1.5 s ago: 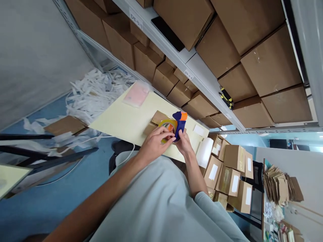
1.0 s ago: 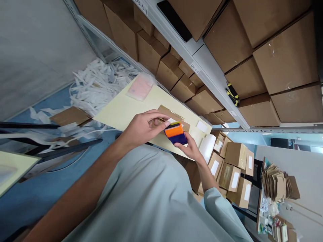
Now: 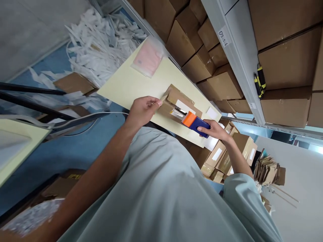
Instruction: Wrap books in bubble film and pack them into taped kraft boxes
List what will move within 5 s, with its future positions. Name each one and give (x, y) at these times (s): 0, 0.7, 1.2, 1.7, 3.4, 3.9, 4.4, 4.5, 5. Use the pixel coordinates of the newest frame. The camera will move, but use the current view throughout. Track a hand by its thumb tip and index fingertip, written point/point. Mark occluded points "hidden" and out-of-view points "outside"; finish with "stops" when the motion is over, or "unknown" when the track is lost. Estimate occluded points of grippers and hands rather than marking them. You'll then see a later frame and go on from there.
orange and blue tape dispenser: (194, 124) (189, 113) (189, 113) (190, 112) (200, 119) (213, 133) (203, 128) (204, 126) (243, 67)
small kraft box with white label: (180, 109) (180, 109) (180, 109) (183, 105) hidden (183, 109) (185, 110) (185, 110) (200, 113)
left hand: (161, 103)/(160, 104) (160, 96)/(159, 98) (167, 97)/(166, 98) (170, 93)/(171, 93) unknown
right hand: (196, 129)/(199, 130) (189, 113)/(194, 118) (189, 114)/(194, 118) (191, 113)/(195, 118) (199, 120)/(202, 125) (212, 136)/(216, 139) (200, 128)/(201, 128) (202, 127)/(204, 128) (245, 79)/(245, 76)

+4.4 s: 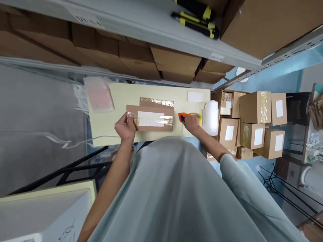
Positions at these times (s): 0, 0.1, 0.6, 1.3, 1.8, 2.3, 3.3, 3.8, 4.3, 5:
orange and blue tape dispenser: (188, 118) (186, 116) (138, 17) outside stops
small kraft box with white label: (151, 117) (150, 117) (124, 129) (128, 124) (143, 116) (142, 119) (138, 106) (135, 115) (132, 115) (136, 104)
left hand: (129, 114)/(133, 115) (129, 115)/(130, 114) (136, 60)/(134, 20) (117, 106)/(109, 93) (143, 114)/(131, 110) (137, 115)/(118, 106) (124, 125)/(124, 120) (112, 103)/(121, 104) (122, 120)/(115, 116) (132, 126)/(137, 116)
right hand: (181, 122)/(184, 121) (180, 121)/(186, 120) (134, 38)/(141, 30) (143, 56)/(152, 34) (156, 113)/(171, 105) (164, 111)/(179, 107) (159, 124)/(166, 118) unknown

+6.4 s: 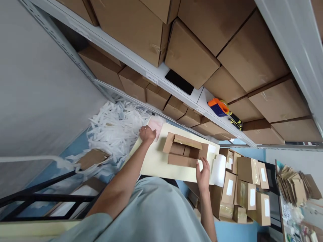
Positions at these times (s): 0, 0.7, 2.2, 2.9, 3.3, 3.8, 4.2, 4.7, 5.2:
pink book in bubble film: (155, 126) (157, 126) (184, 151) (189, 151) (189, 151) hidden hidden hidden hidden
left hand: (155, 130)/(148, 128) (155, 131)/(150, 131) (180, 149)/(181, 146) (178, 155)/(177, 145) (178, 154)/(179, 140) (177, 145)/(176, 144) (171, 152)/(172, 148) (213, 126)/(216, 123) (207, 140)/(210, 136)
right hand: (198, 162)/(200, 158) (194, 159)/(192, 156) (187, 152)/(183, 151) (203, 144)/(203, 137) (201, 145)/(197, 146) (198, 152)/(197, 150) (192, 159)/(191, 157) (219, 112)/(222, 106) (215, 116)/(218, 110)

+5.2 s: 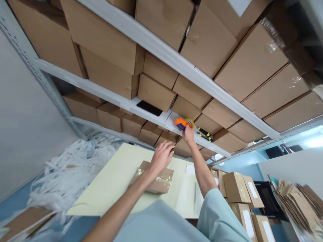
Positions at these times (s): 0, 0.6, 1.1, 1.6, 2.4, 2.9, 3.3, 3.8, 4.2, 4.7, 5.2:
orange and blue tape dispenser: (183, 124) (164, 173) (154, 191) (152, 201) (166, 179) (164, 179) (164, 178) (170, 179) (191, 187) (183, 189) (187, 175)
left hand: (171, 151)/(175, 148) (152, 185)/(154, 183) (148, 175)/(150, 173) (145, 186)/(143, 190) (130, 170)/(127, 173) (137, 174)/(137, 175) (142, 172)/(141, 174) (142, 174)/(141, 173) (143, 175)/(142, 173) (144, 175)/(141, 175) (167, 170)/(168, 161)
right hand: (182, 131)/(185, 127) (156, 180)/(158, 174) (150, 205)/(155, 196) (149, 209)/(155, 204) (163, 181)/(168, 182) (161, 180)/(167, 182) (161, 179)/(168, 182) (165, 183)/(173, 183) (188, 190)/(193, 192) (180, 191)/(185, 191) (184, 177)/(188, 179)

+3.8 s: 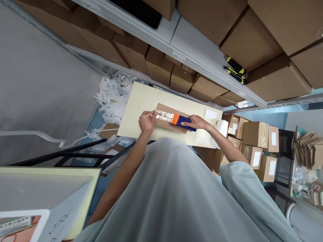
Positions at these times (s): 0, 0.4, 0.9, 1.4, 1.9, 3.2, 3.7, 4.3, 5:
orange and blue tape dispenser: (184, 122) (207, 131) (200, 130) (203, 120) (207, 58) (205, 50) (205, 50) (205, 50) (201, 50)
small kraft box with white label: (170, 118) (174, 119) (173, 120) (171, 120) (171, 120) (174, 120) (171, 110) (161, 113) (160, 111)
left hand: (156, 113)/(156, 112) (158, 114)/(157, 112) (159, 114)/(157, 114) (181, 113)/(181, 104) (201, 83)/(207, 63) (170, 119)/(161, 113) (151, 114)/(151, 108) (143, 106)/(142, 94) (187, 70)/(195, 65)
right hand: (179, 126)/(188, 127) (203, 134)/(208, 136) (196, 132)/(200, 131) (200, 121)/(204, 123) (205, 69)/(209, 62) (184, 123)/(190, 120) (182, 123)/(184, 122) (182, 122)/(183, 114) (201, 64)/(204, 53)

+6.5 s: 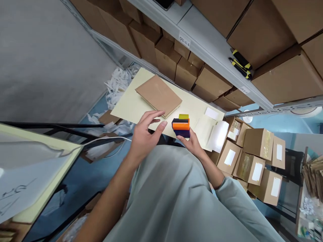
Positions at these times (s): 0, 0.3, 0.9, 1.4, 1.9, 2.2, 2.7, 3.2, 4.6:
orange and blue tape dispenser: (181, 127) (182, 131) (182, 136) (170, 140) (183, 145) (182, 129) (180, 125) (178, 128) (190, 119)
small kraft box with white label: (158, 96) (158, 96) (158, 96) (158, 96) (158, 96) (158, 96) (158, 96) (156, 94) (169, 99)
left hand: (165, 122)/(165, 113) (172, 128)/(175, 121) (166, 137)/(171, 139) (158, 136)/(159, 136) (144, 138)/(147, 139) (152, 121)/(153, 120) (155, 112)/(157, 112) (161, 109)/(158, 108) (164, 106)/(156, 91)
right hand: (176, 135)/(177, 126) (178, 141)/(179, 132) (180, 145)/(181, 138) (170, 153)/(176, 146) (183, 154)/(190, 151) (181, 136)/(186, 131) (178, 130)/(184, 126) (175, 133)/(180, 131) (190, 124)/(191, 120)

